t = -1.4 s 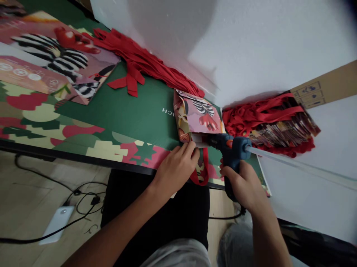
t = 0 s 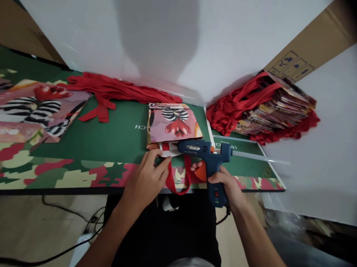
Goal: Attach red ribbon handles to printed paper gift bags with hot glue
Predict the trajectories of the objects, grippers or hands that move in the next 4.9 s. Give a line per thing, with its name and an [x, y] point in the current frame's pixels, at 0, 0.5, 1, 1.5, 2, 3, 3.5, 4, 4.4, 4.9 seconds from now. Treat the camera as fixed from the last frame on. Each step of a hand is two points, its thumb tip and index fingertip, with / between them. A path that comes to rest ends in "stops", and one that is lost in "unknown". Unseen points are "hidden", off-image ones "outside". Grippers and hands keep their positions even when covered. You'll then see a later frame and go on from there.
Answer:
blue hot glue gun: [212, 157] [203, 155] [199, 154] [205, 153] [213, 154] [208, 152] [215, 153] [215, 154] [211, 153] [207, 153]
pink printed gift bag with red handle: [173, 128] [175, 127] [176, 127] [175, 127] [177, 128] [173, 128] [170, 127] [168, 127] [166, 129] [169, 127]
right hand: [209, 178]/[201, 166] [202, 174]/[196, 166] [198, 173]/[198, 170] [203, 174]/[201, 171] [210, 175]/[215, 176] [206, 174]/[213, 178] [209, 176]/[212, 177] [206, 175]/[207, 172] [205, 173]/[205, 166] [205, 176]/[209, 174]

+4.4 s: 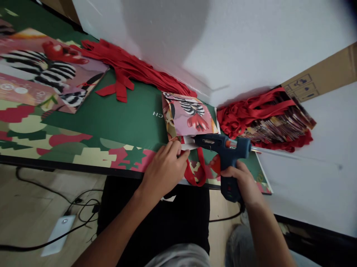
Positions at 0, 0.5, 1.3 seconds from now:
blue hot glue gun: [227, 152] [224, 151] [219, 150]
right hand: [221, 170]/[217, 163] [220, 172]/[223, 170] [217, 170]/[216, 164]

